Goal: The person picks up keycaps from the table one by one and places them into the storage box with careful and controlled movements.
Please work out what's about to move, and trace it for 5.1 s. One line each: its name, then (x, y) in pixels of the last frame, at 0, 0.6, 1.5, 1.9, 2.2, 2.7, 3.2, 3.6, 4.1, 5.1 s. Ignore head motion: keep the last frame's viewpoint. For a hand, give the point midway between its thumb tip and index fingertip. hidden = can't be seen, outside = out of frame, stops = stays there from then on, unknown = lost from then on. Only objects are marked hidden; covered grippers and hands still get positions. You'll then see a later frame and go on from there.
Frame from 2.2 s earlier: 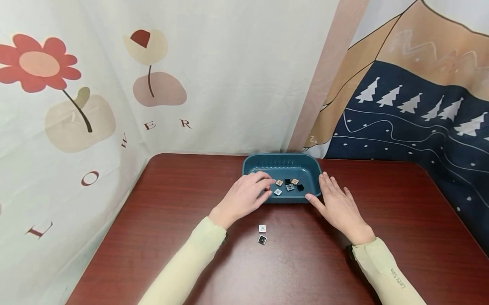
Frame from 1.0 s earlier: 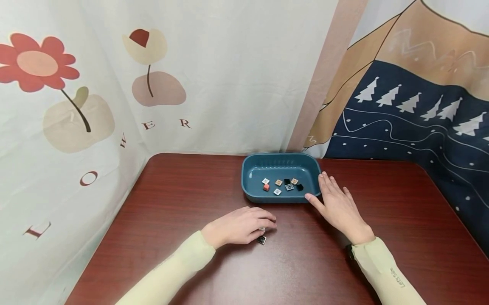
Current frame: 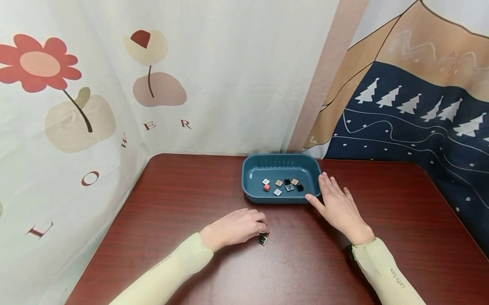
white keycap: hidden hidden hidden (257, 185) (259, 177) (261, 172) (262, 174) (261, 175) hidden hidden
left hand: (256, 234) (252, 233) (256, 201) (254, 186) (254, 178) (256, 172) (257, 174) (255, 174) (256, 172) (259, 187)

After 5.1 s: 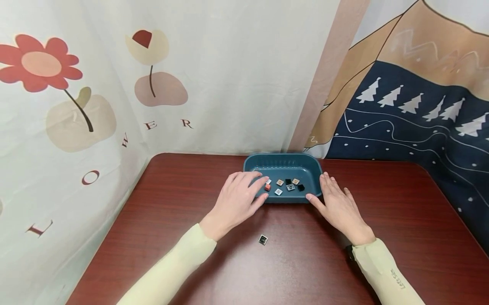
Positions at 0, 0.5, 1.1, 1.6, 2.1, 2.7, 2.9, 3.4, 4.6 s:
black keycap: (263, 240) (263, 240) (263, 240) hidden hidden hidden hidden hidden (263, 178)
left hand: (260, 187) (265, 208) (272, 236) (268, 247) (259, 246) (253, 244) (252, 237) (250, 213) (257, 181)

